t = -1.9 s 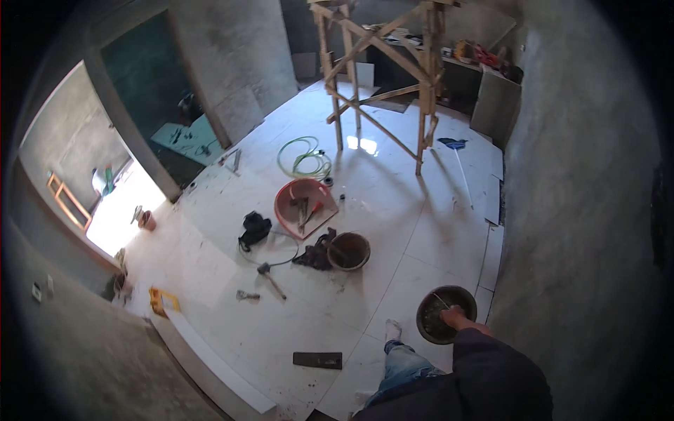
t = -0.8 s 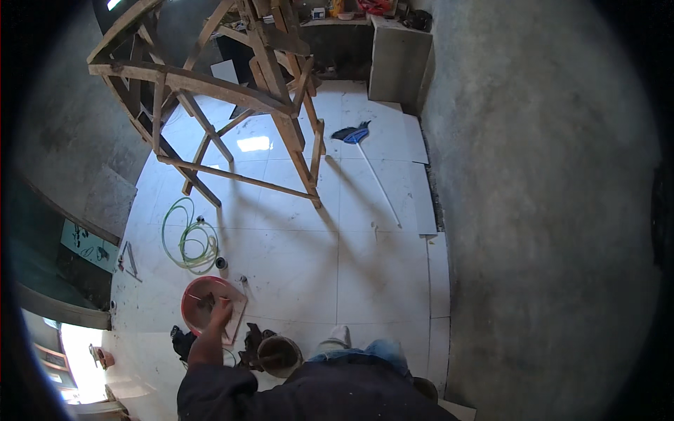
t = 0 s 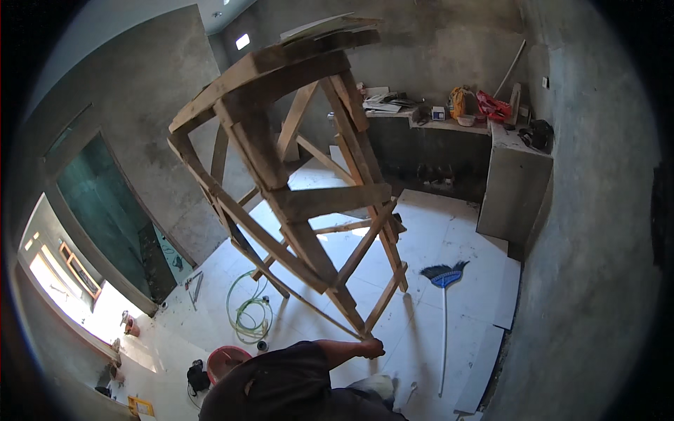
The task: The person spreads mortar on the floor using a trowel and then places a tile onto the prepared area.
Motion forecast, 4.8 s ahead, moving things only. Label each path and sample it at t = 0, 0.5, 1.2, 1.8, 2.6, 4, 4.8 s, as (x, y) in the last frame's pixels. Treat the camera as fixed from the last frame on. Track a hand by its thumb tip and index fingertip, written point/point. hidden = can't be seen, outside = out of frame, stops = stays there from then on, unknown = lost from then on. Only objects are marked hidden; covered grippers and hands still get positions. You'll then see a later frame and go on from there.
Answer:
mortar-stained bucket with wire handle: hidden hidden hidden (510, 233) (425, 152) (458, 155) (432, 161)
left hand: (382, 356)/(379, 354) (409, 307)/(401, 312) (441, 239)/(436, 242) (409, 228)/(408, 233) (417, 169)/(426, 174) (443, 165)/(445, 173) (459, 192)/(459, 200)
right hand: (437, 369)/(441, 372) (455, 297)/(458, 304) (470, 225)/(472, 232) (504, 227)/(507, 233) (442, 130)/(445, 133) (469, 148)/(469, 149) (433, 149)/(434, 151)

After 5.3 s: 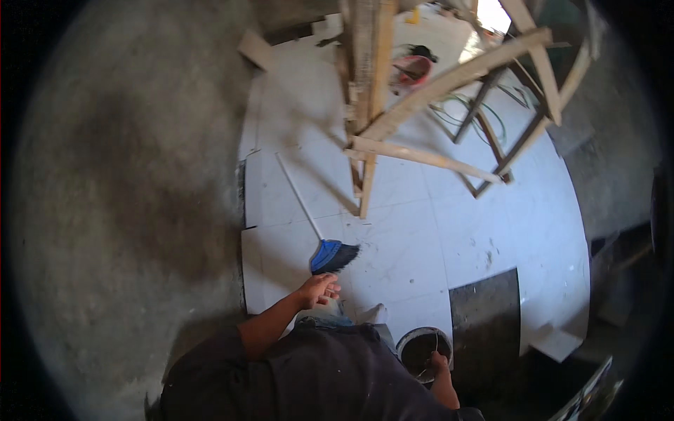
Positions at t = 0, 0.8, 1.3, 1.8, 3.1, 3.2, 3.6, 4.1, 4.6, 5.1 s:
mortar-stained bucket with wire handle: (424, 353) (281, 158) (307, 99) (331, 65) (313, 23) (309, 23) (316, 25) (315, 24) (317, 26) (311, 24)
left hand: (331, 277)/(335, 283) (228, 235)/(230, 237) (247, 164)/(249, 167) (251, 145)/(250, 149) (276, 23)/(275, 27) (274, 26)/(274, 30) (277, 32)/(278, 35) (281, 40)/(282, 43) (280, 46)/(281, 48) (281, 49)/(282, 51)
right hand: (431, 354)/(431, 357) (311, 140)/(311, 150) (307, 81)/(306, 85) (340, 52)/(339, 57) (317, 17)/(319, 19) (315, 16)/(317, 19) (318, 19)/(321, 22) (314, 21)/(316, 22) (319, 18)/(321, 19) (306, 41)/(311, 38)

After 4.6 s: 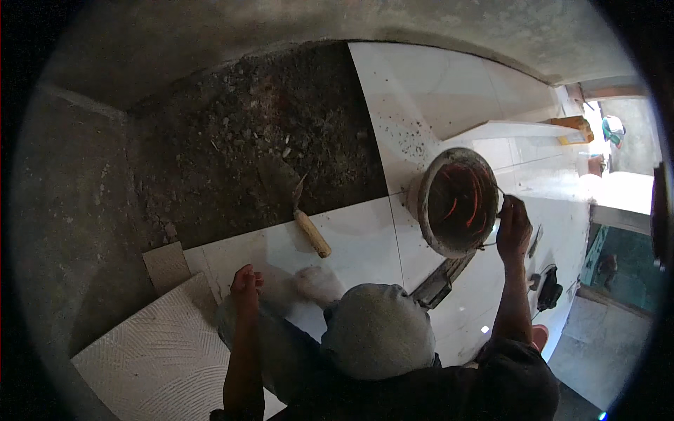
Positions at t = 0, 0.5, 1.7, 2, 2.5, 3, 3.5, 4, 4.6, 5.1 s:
mortar-stained bucket with wire handle: (455, 202) (439, 189) stops
wooden-handled trowel: (297, 208) (297, 208) (297, 208) (290, 200) (231, 208) (229, 227) (228, 225) (231, 229) (197, 221) (179, 232)
small cut tile piece: (166, 267) (166, 267) (166, 267) (166, 267) (163, 272) (163, 276) (177, 275) (186, 284) (165, 286) (165, 290)
left hand: (250, 271)/(252, 266) (261, 279)/(262, 275) (255, 269)/(257, 267) (207, 224)/(198, 223) (200, 238)/(188, 230) (185, 256)/(183, 250) (183, 252)/(185, 247) (193, 274)/(191, 271) (191, 262)/(182, 256) (254, 246)/(242, 229)
right hand: (508, 202)/(505, 198) (361, 216)/(383, 196) (339, 228)/(350, 208) (304, 227)/(309, 212) (262, 222)/(259, 198) (245, 226)/(254, 207) (247, 222)/(255, 205) (254, 230)/(266, 221) (209, 213)/(217, 200) (194, 229)/(205, 217)

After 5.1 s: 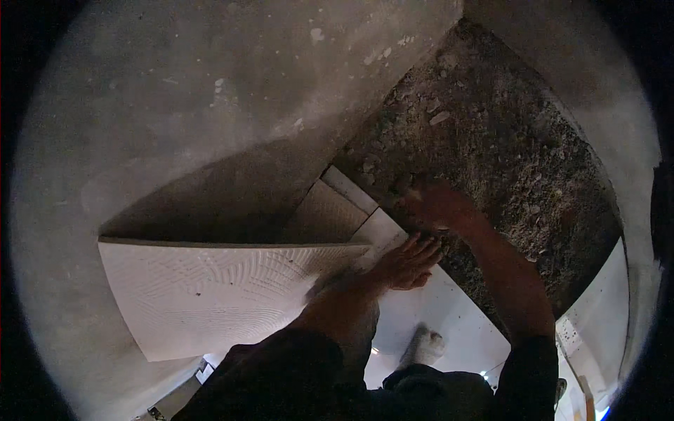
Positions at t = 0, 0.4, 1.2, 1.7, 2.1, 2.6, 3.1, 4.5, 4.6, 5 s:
wooden-handled trowel: (395, 187) (440, 196) (397, 189) (401, 177) (429, 164) (424, 169) (451, 127) (405, 151) (409, 146) (406, 165)
right hand: (412, 205)/(426, 201) (458, 194)/(466, 188) (415, 196)/(427, 191) (429, 176)/(442, 168) (456, 169)/(459, 162) (458, 169)/(461, 161) (477, 137)/(483, 141) (425, 163)/(437, 169) (421, 170)/(427, 176) (418, 197)/(420, 191)

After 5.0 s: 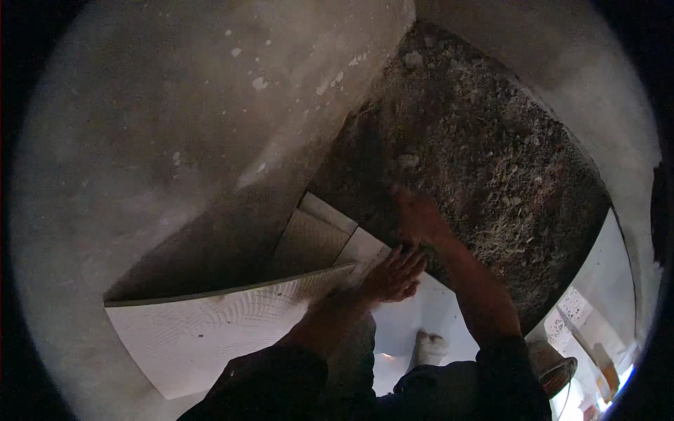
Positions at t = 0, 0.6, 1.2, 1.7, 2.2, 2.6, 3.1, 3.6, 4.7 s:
wooden-handled trowel: (383, 177) (423, 146) (405, 131) (401, 112) (504, 139) (445, 87) (550, 211) (581, 168) (554, 170)
right hand: (398, 207)/(400, 200) (420, 198)/(416, 175) (395, 169)/(403, 174) (398, 142)/(398, 137) (490, 150)/(479, 164) (440, 109)/(444, 111) (556, 229)/(542, 231) (579, 200)/(587, 186) (544, 218)/(551, 201)

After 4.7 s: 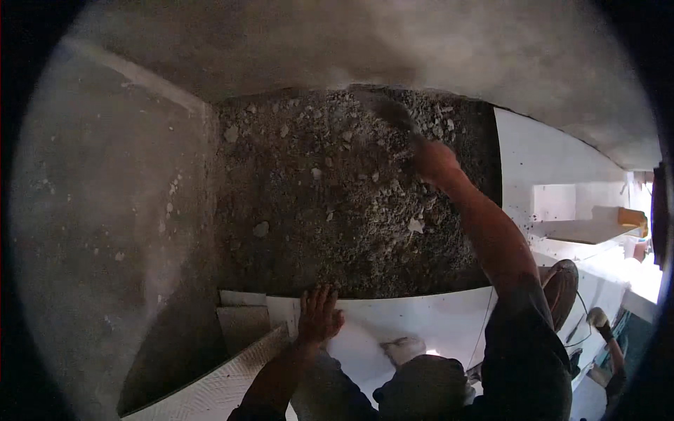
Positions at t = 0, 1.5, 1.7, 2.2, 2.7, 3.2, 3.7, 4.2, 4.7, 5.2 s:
wooden-handled trowel: (406, 128) (360, 97) (368, 115) (351, 106) (355, 107) (342, 108) (357, 108) (348, 117) (354, 99) (381, 158)
right hand: (425, 177)/(424, 156) (388, 141)/(379, 118) (392, 149)/(380, 129) (379, 135)/(371, 117) (386, 137)/(381, 122) (370, 134)/(360, 116) (370, 130)/(380, 122) (374, 137)/(379, 121) (388, 137)/(383, 118) (385, 165)/(379, 170)

